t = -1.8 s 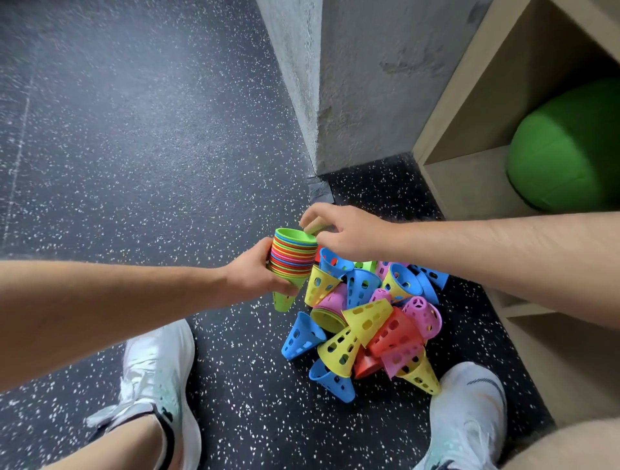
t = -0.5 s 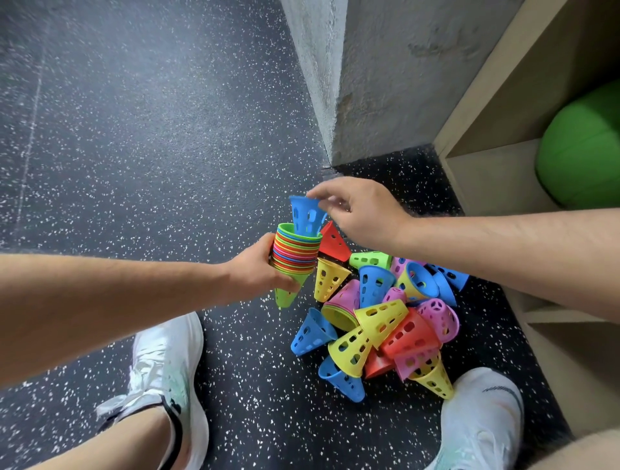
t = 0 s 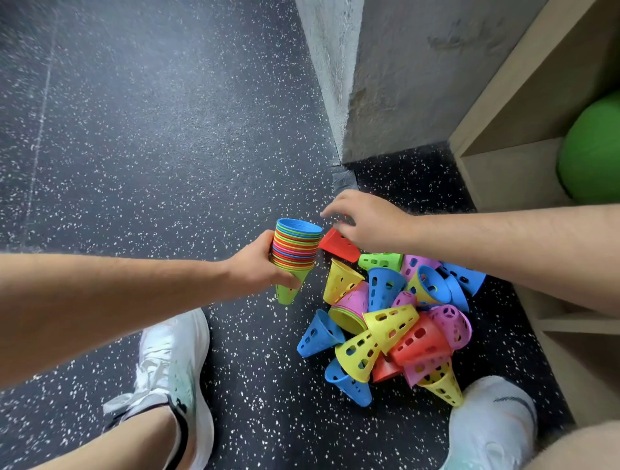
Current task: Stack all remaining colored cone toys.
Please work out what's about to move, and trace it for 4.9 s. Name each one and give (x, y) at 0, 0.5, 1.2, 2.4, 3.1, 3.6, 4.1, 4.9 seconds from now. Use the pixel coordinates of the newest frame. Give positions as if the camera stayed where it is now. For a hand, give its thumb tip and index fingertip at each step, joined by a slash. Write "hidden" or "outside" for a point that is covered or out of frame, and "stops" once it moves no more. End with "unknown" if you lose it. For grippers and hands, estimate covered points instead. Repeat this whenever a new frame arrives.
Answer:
stack of multicolored cones: (294, 258) (293, 255) (305, 268) (349, 403) (406, 426) (425, 434) (416, 429) (416, 425)
red cone: (339, 245) (339, 244) (308, 241) (344, 372) hidden hidden hidden hidden
yellow cone: (390, 325) (390, 325) (390, 325) (406, 326) (414, 408) (416, 408) (404, 401) hidden
red cone: (419, 342) (419, 342) (419, 342) (419, 342) (419, 342) (419, 342) (419, 342) (412, 405)
left hand: (297, 287)/(286, 250) (294, 286)/(285, 248) (312, 306)/(301, 258) (373, 448)/(338, 394) (429, 469)/(399, 411) (452, 459)/(409, 390) (438, 451)/(399, 391) (449, 448)/(378, 372)
right hand: (335, 223)/(321, 216) (341, 233)/(336, 233) (323, 241)/(319, 241) (403, 356)/(419, 322) (433, 455)/(432, 403) (447, 448)/(424, 389) (448, 359)/(441, 348) (452, 420)/(431, 392)

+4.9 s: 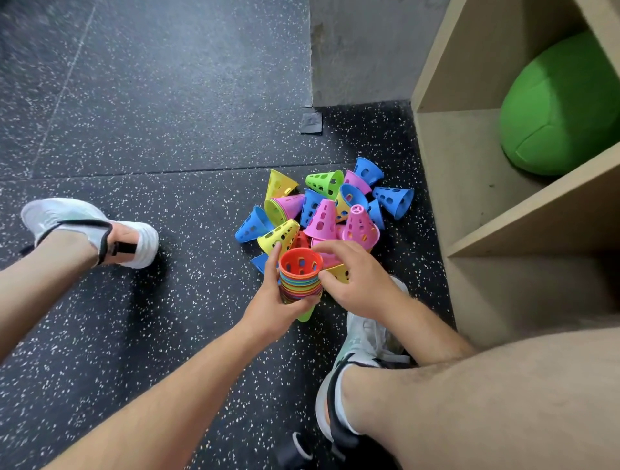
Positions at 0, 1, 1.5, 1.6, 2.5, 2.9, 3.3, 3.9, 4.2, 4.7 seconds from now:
yellow cone: (338, 274) (338, 237) (308, 263) (309, 264) (305, 262) (297, 266) hidden hidden hidden hidden
pink cone: (359, 227) (359, 227) (359, 227) (360, 227) (316, 233) (301, 246) (302, 259) (300, 259) (300, 258) hidden
pink cone: (329, 258) (329, 258) (329, 258) (329, 258) (329, 258) (329, 258) (329, 258) (336, 254) (327, 216) (302, 258)
left hand: (321, 299)/(282, 240) (316, 300)/(293, 246) (321, 302)/(300, 256) (322, 302)/(302, 258) (319, 302)/(300, 263) stops
right hand: (324, 272)/(314, 251) (354, 223)/(351, 227) (333, 252)/(337, 236) (353, 238)/(369, 224) (339, 246)/(322, 216) (333, 255)/(306, 239) (340, 260)/(331, 234) (340, 256)/(343, 251) (344, 215)/(347, 217) (322, 255)/(318, 248)

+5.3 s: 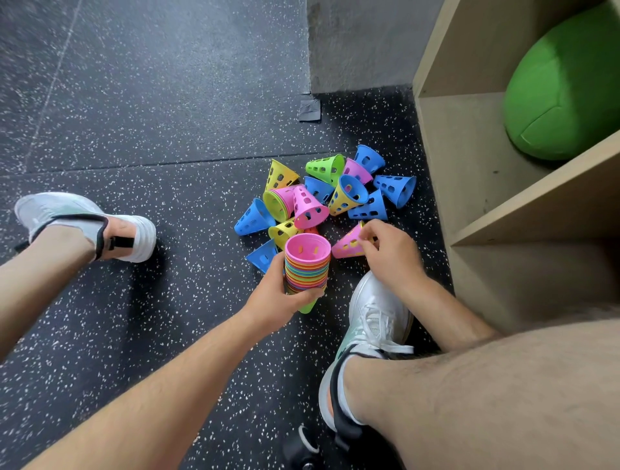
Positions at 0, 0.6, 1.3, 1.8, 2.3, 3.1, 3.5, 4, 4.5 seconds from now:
stack of multicolored cones: (307, 269) (305, 272) (287, 287) (270, 282) (298, 277) (295, 280) (291, 285) (293, 278) (294, 277)
pink cone with yellow cone inside: (351, 242) (303, 240) (277, 268) (255, 265) hidden hidden hidden hidden hidden
red cone: hidden hidden (320, 248) (277, 232) (298, 255) (294, 257) (293, 263) hidden hidden
blue cone: (262, 256) (262, 256) (262, 256) (262, 256) (262, 256) (256, 233) (287, 239) (293, 254) (295, 252)
blue cone: (254, 218) (254, 218) (254, 218) (254, 218) (254, 218) (254, 218) (254, 218) (254, 218) (243, 231)
left hand: (322, 292)/(302, 254) (321, 292)/(301, 256) (304, 311)/(286, 276) (288, 307)/(268, 271) (295, 305)/(285, 261) (247, 244)/(244, 244) (268, 253)/(269, 245) (254, 247)/(266, 220) (228, 245)/(231, 245)
right hand: (362, 239)/(362, 236) (322, 243)/(314, 233) (325, 254)/(329, 236) (267, 242)/(281, 195) (294, 276)/(295, 237) (290, 279)/(292, 238) (282, 283)/(296, 216) (287, 281)/(293, 232) (288, 276)/(294, 233)

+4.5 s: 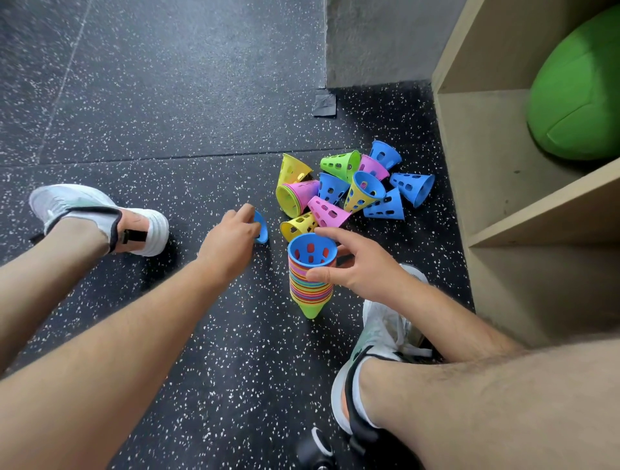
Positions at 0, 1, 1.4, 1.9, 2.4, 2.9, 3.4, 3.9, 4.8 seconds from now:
blue cone: (258, 227) (317, 248) (323, 244) (314, 259) hidden hidden hidden hidden hidden
yellow cone: (297, 227) (297, 227) (296, 223) (314, 232) (305, 253) (295, 250) (308, 260) hidden hidden
pink cone: (327, 212) (327, 212) (327, 212) (327, 212) (327, 212) (326, 224) (305, 237) (309, 248) (315, 250)
yellow cone with blue cone inside: (364, 191) (364, 191) (364, 191) (364, 191) (364, 191) (364, 191) (364, 191) (364, 191) (327, 214)
left hand: (241, 241)/(245, 241) (289, 219)/(294, 222) (291, 219)/(294, 219) (299, 232)/(305, 229) (324, 257)/(310, 228) (315, 255)/(291, 223) (338, 259)/(299, 215) (331, 261)/(308, 229) (342, 262)/(304, 218)
right hand: (307, 275)/(311, 231) (307, 276)/(315, 221) (312, 271)/(321, 223) (303, 277)/(311, 223) (316, 279)/(322, 220) (331, 231)/(330, 224) (333, 232)/(324, 227) (349, 227)/(342, 219) (355, 211)/(345, 197)

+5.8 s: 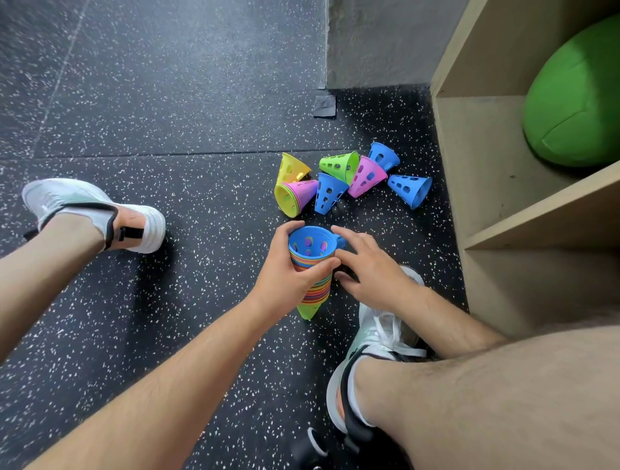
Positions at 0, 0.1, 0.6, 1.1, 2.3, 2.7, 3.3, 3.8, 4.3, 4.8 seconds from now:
stack of multicolored cones: (312, 273) (307, 273) (305, 275) (307, 274) (309, 270) (305, 271) (303, 274) (306, 264) (307, 261) (302, 270)
blue cone: (339, 241) (334, 241) (337, 220) (314, 219) (309, 240) (305, 241) hidden hidden hidden hidden
pink cone with green and yellow cones inside: (294, 196) (294, 196) (294, 196) (294, 196) (301, 192) (276, 191) (299, 239) (307, 230) (308, 227) hidden
yellow cone: (292, 169) (292, 169) (292, 169) (292, 169) (292, 169) (292, 169) (292, 169) (292, 169) (304, 165) (300, 211)
left hand: (334, 265)/(306, 228) (327, 266)/(299, 230) (325, 266)/(296, 232) (327, 261)/(301, 226) (297, 195)/(300, 188) (265, 188)/(268, 177) (298, 256)/(304, 251) (304, 189)/(310, 180) (292, 175)/(293, 180) (289, 225)/(294, 224)
right hand: (337, 275)/(332, 260) (335, 273)/(327, 258) (343, 237)/(348, 230) (325, 229)/(325, 225) (313, 250)/(315, 225) (310, 253)/(311, 226) (301, 270)/(301, 212) (311, 269)/(312, 222) (313, 267)/(314, 222) (305, 269)/(309, 218)

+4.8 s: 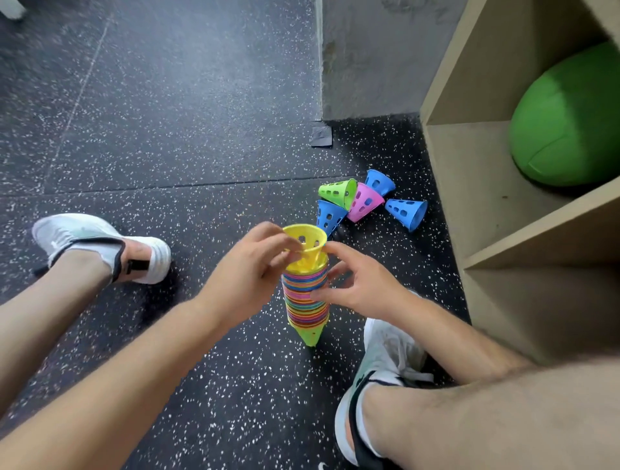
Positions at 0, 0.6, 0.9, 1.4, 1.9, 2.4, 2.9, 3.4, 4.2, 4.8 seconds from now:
stack of multicolored cones: (306, 297) (299, 293) (304, 271) (310, 235) (311, 235) (316, 237) (322, 234) (313, 236) (312, 232) (325, 237)
yellow cone: (304, 245) (293, 261) (299, 241) (313, 189) (315, 190) hidden hidden hidden hidden hidden
blue cone: (330, 216) (330, 216) (330, 216) (330, 216) (343, 177) (317, 206) (327, 207) (315, 207) hidden hidden
green cone: (338, 193) (338, 193) (338, 193) (338, 193) (338, 193) (338, 193) (339, 183) (341, 173) (313, 202) (331, 211)
left hand: (292, 254)/(297, 252) (309, 302)/(298, 286) (312, 284)/(289, 272) (321, 245)/(301, 237) (330, 218)/(304, 185) (342, 227)/(298, 174) (350, 223)/(322, 190) (336, 223)/(314, 191) (334, 211)/(314, 187) (347, 225)/(330, 193)
right hand: (309, 296)/(311, 246) (306, 343)/(307, 302) (310, 318)/(312, 285) (336, 215)/(340, 195) (356, 182)/(355, 187) (330, 205)/(328, 193) (347, 195)/(344, 186) (363, 178)/(360, 175) (351, 202)/(339, 188) (376, 200)/(375, 194)

